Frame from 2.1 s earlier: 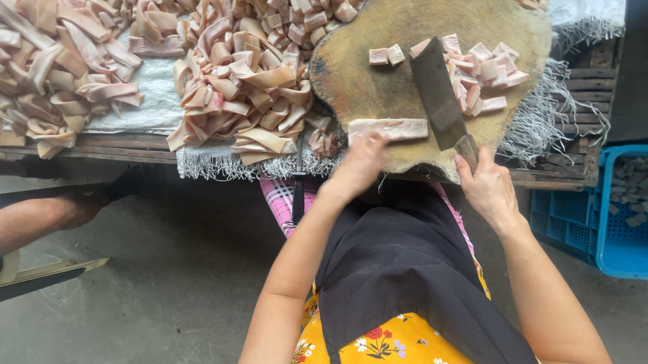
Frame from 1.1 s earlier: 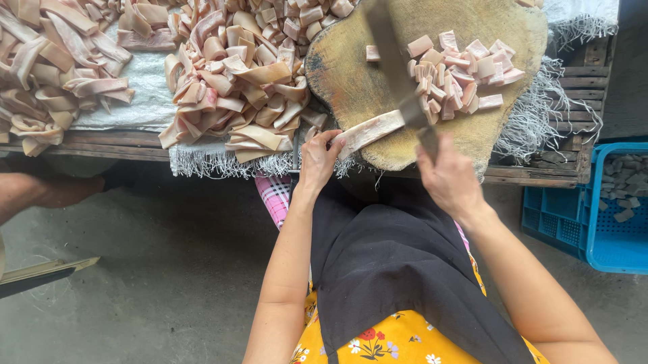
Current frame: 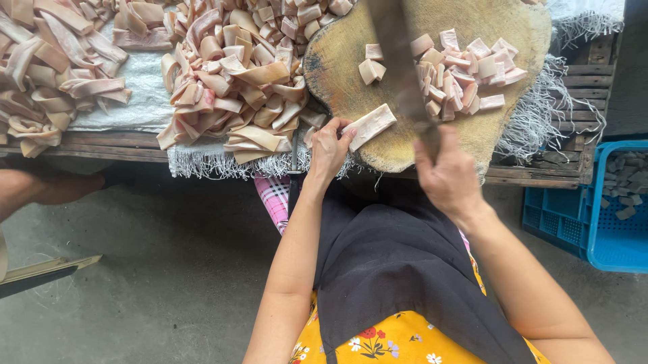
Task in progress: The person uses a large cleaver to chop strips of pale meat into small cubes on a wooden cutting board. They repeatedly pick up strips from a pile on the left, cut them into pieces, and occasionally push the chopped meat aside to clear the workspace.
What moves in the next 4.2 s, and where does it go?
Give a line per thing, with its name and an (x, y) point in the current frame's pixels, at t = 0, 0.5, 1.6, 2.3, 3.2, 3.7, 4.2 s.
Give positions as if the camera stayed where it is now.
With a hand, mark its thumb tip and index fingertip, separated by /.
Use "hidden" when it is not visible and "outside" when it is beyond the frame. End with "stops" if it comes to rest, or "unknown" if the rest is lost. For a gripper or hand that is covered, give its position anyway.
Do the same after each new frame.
large cleaver: (400, 66) (429, 61) (384, 96) (505, 53) outside (505, 18) (499, 13)
heap of chopped meat cubes: (464, 75) (464, 75) (464, 75) (458, 57) outside outside hidden
left hand: (353, 128)/(349, 124) (359, 123)/(356, 118) (362, 125)/(357, 116) (455, 118)/(431, 68) outside outside unknown
right hand: (419, 145)/(434, 135) (430, 142)/(443, 132) (412, 152)/(419, 153) (481, 125)/(499, 125) outside (490, 96)/(509, 95) (488, 87)/(505, 91)

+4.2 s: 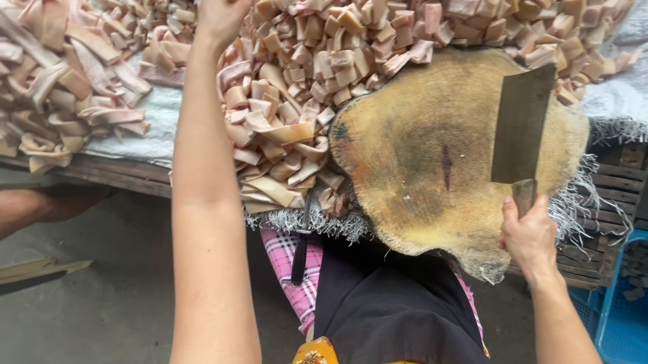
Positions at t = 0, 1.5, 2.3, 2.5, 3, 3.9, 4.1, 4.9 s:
large cleaver: (521, 131) (512, 127) (513, 124) (514, 121) (517, 124) (508, 128) (513, 131) (513, 139)
handful of meat strips: hidden (197, 114) (217, 104) (227, 94) (234, 31) hidden hidden hidden
pale meat strip: hidden hidden hidden hidden hidden (259, 71) (231, 67) (235, 159)
right hand: (505, 199)/(521, 203) (497, 196)/(517, 203) (504, 187)/(522, 196) (503, 185)/(519, 195) (494, 190)/(518, 197) (493, 197)/(516, 200) (496, 198)/(518, 202) (498, 203)/(515, 205)

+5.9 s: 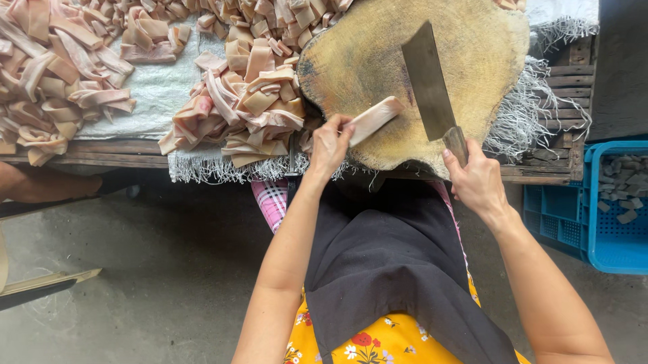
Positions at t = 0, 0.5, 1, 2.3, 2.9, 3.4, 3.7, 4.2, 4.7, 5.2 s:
large cleaver: (430, 89) (378, 89) (397, 57) (375, 96) (365, 102) (377, 94) (397, 113) (438, 100) (422, 62) (396, 69)
pale meat strip: (271, 78) (271, 78) (271, 78) (271, 78) (271, 78) (271, 78) (270, 70) (313, 73) (373, 121) (373, 122)
left hand: (352, 124)/(350, 118) (341, 120)/(340, 113) (344, 124)/(343, 119) (358, 122)/(355, 120) (356, 122)/(354, 118) (262, 108)/(259, 103) (257, 83)/(250, 67) (293, 72)/(298, 68) (355, 125)/(351, 122) (359, 123)/(356, 119)
right hand: (444, 150)/(455, 144) (402, 141)/(417, 131) (412, 132)/(426, 123) (401, 150)/(415, 145) (393, 158)/(410, 147) (407, 167)/(418, 153) (423, 169)/(437, 160) (445, 161)/(460, 154) (433, 137)/(448, 129) (420, 138)/(432, 136)

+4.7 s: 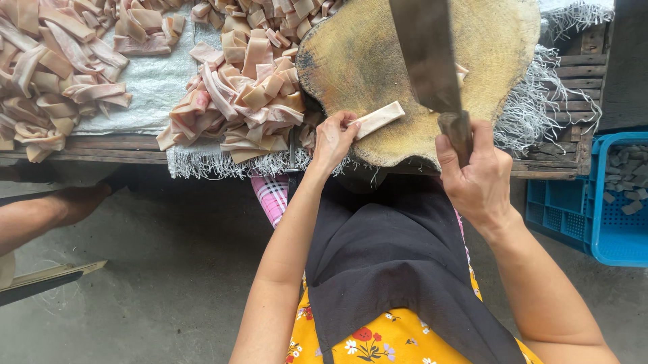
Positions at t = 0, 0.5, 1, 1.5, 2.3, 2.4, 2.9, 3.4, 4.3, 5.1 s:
large cleaver: (427, 61) (400, 67) (379, 95) (358, 124) (423, 97) (422, 96) (418, 94) (420, 93) (426, 92) (393, 91)
pale meat strip: hidden hidden hidden hidden hidden hidden hidden (275, 74) (382, 116) (367, 125)
left hand: (357, 124)/(353, 120) (362, 122)/(358, 118) (357, 122)/(355, 118) (268, 99)/(253, 78) (278, 23)/(249, 6) (261, 35)/(252, 22) (258, 28)/(249, 20) (277, 78)/(257, 77) (351, 119)/(343, 112) (343, 132)/(339, 129)
right hand: (439, 141)/(455, 131) (425, 140)/(438, 137) (409, 151)/(420, 152) (394, 176)/(406, 165) (436, 154)/(454, 158) (436, 154)/(454, 154) (434, 152)/(452, 148) (434, 153)/(453, 146) (436, 149)/(452, 154) (418, 147)/(434, 145)

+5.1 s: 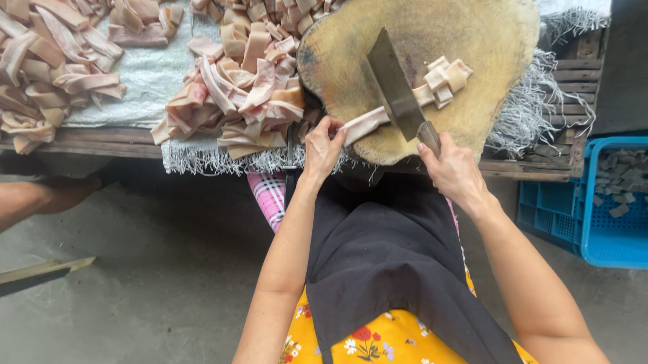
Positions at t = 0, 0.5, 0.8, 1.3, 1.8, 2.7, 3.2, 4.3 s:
large cleaver: (396, 89) (381, 90) (401, 57) (396, 63) (375, 86) (430, 93) (425, 95) (383, 100)
pinkish meat strip: (259, 88) (259, 88) (259, 88) (259, 88) (259, 88) (270, 61) (382, 122) (363, 127)
left hand: (345, 130)/(341, 126) (349, 127)/(346, 123) (357, 124)/(354, 121) (353, 122)/(352, 111) (355, 131)/(353, 118) (269, 75)/(265, 64) (355, 132)/(354, 117) (348, 122)/(344, 115)
right hand: (420, 145)/(435, 143) (405, 147)/(420, 144) (413, 133)/(427, 123) (418, 144)/(432, 134) (401, 145)/(411, 147) (441, 152)/(456, 155) (439, 152)/(453, 149) (407, 155)/(423, 149)

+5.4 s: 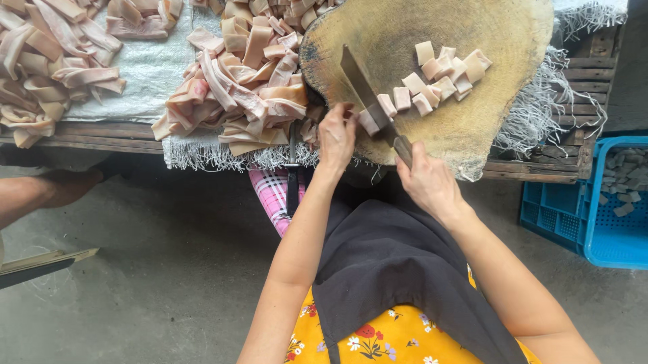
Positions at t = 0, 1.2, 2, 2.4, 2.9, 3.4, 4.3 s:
large cleaver: (370, 98) (431, 88) (436, 89) (433, 86) (399, 51) (443, 43) (390, 91)
long pale meat strip: (283, 93) (280, 87) (382, 103) (380, 122) (375, 119) (365, 118) (351, 124)
left hand: (356, 116)/(351, 106) (285, 89)/(279, 80) (367, 123)/(356, 118) (357, 138)/(356, 142) (339, 130)/(334, 130) (337, 127)/(331, 128) (329, 130)/(324, 128)
right hand: (398, 157)/(415, 145) (445, 150)/(459, 153) (444, 149)/(455, 149) (443, 149)/(455, 146) (424, 139)/(439, 131) (445, 118)/(462, 108) (413, 147)/(428, 140)

